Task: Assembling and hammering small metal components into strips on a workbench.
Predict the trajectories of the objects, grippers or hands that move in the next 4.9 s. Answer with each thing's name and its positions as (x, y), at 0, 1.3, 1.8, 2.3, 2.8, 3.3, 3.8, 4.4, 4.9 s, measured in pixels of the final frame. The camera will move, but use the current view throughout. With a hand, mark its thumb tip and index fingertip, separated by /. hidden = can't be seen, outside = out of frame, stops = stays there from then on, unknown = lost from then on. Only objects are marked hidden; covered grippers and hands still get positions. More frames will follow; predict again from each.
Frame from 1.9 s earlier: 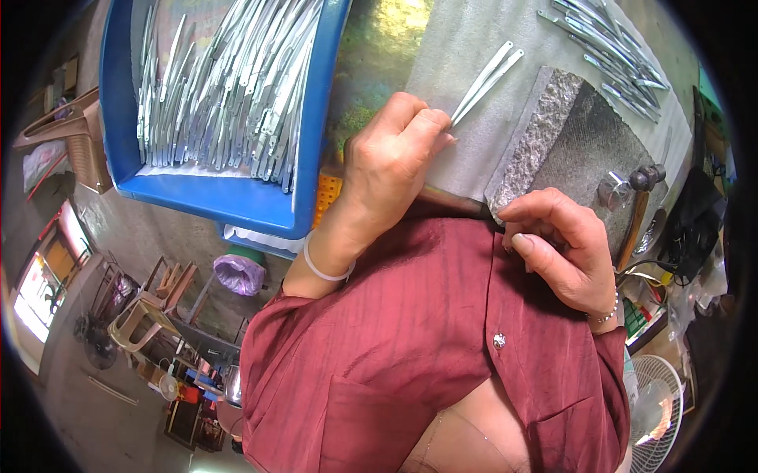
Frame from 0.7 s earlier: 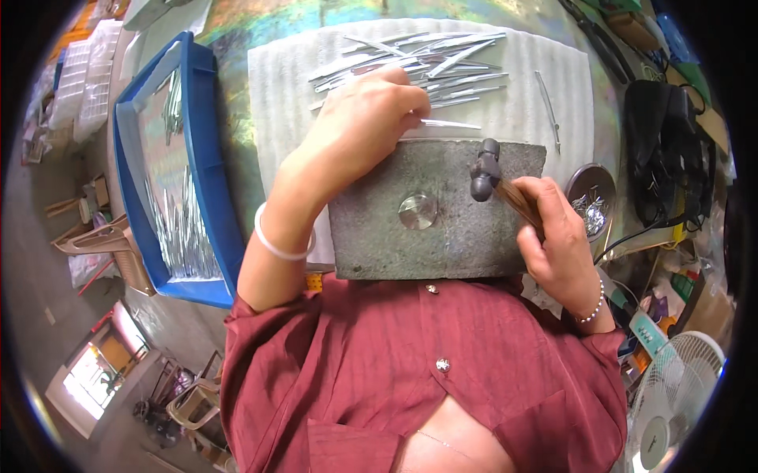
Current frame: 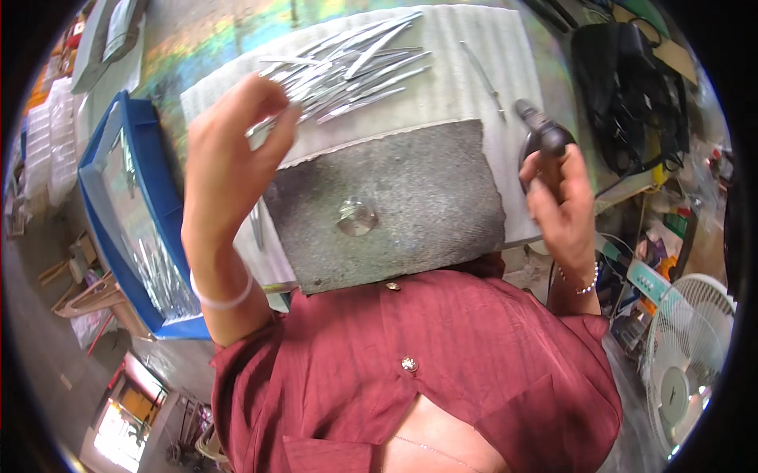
ball-peen hammer with wooden handle: (548, 154) (587, 143) (590, 148) (369, 241) (340, 230) (363, 227) (349, 236) (366, 225) (369, 228)
slim silver metal strip: hidden (259, 262) (281, 244) (306, 230) (298, 238) (291, 243) (291, 248) (281, 254) (286, 255)
tiny metal pin: hidden hidden (551, 181) (365, 266) (350, 278) (360, 270) (357, 282) (351, 267) (354, 268)
left hand: (290, 113)/(275, 107) (298, 245)/(299, 235) (326, 260)/(328, 240) (324, 246)/(341, 233) (316, 256)/(331, 241) (328, 262)/(329, 253) (331, 275)/(331, 266) (322, 268)/(318, 258) (324, 269)/(320, 256)
right hand: (541, 182)/(539, 159) (566, 163)/(565, 158) (560, 173)/(562, 167) (387, 279)/(372, 258) (358, 285)/(352, 245) (371, 280)/(363, 240) (368, 285)/(360, 256) (362, 269)/(363, 242) (365, 270)/(367, 240)

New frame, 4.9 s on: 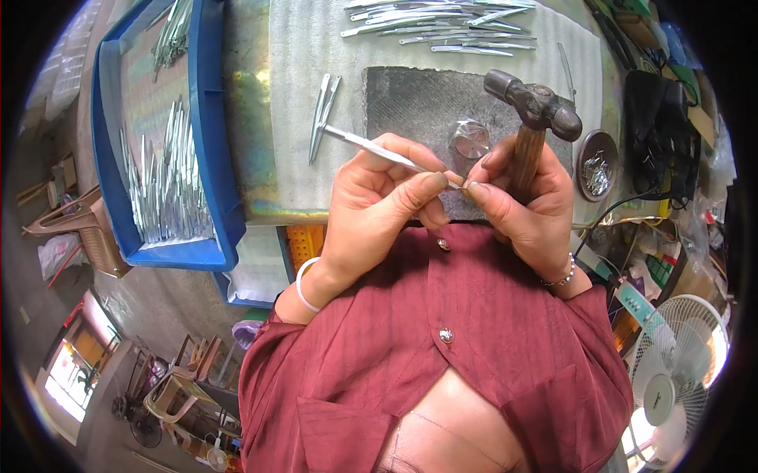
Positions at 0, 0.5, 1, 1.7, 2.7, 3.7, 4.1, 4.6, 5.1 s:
ball-peen hammer with wooden handle: (529, 138) (526, 130) (524, 139) (541, 135) (504, 122) (496, 125) (504, 123) (504, 123) (511, 124)
slim silver metal strip: (388, 155) (383, 167) (382, 163) (382, 173) (367, 134) (389, 128) (392, 133) (398, 122) (430, 151)
tiny metal pin: (463, 189) (461, 183) (461, 177) (464, 171) (449, 153) hidden hidden hidden hidden
left hand: (436, 180)/(432, 165) (434, 181)/(430, 166) (432, 175)/(427, 162) (433, 179)/(428, 163) (423, 149)/(421, 133) (434, 141)/(438, 131) (436, 145)/(441, 136) (440, 141)/(441, 136) (438, 151)/(455, 139)
right hand: (477, 192)/(487, 162) (476, 186)/(485, 154) (475, 183)/(480, 152) (479, 177)/(490, 146) (480, 155)/(488, 130) (487, 160)/(494, 122) (495, 160)/(496, 127) (494, 158)/(495, 125) (503, 161)/(502, 123)

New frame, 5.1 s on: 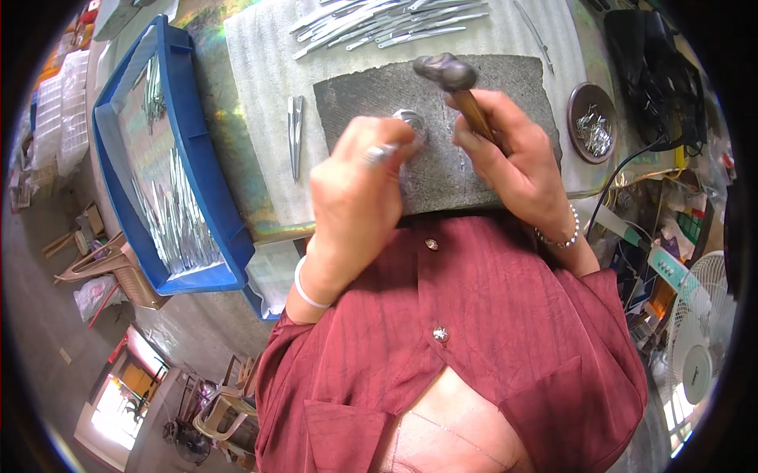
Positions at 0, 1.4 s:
ball-peen hammer with wooden handle: (467, 102) (567, 214)
slim silver metal strip: (385, 150) (442, 149)
left hand: (395, 147)/(405, 133) (412, 147)/(416, 143)
right hand: (468, 142)/(458, 103) (552, 243)/(550, 189)

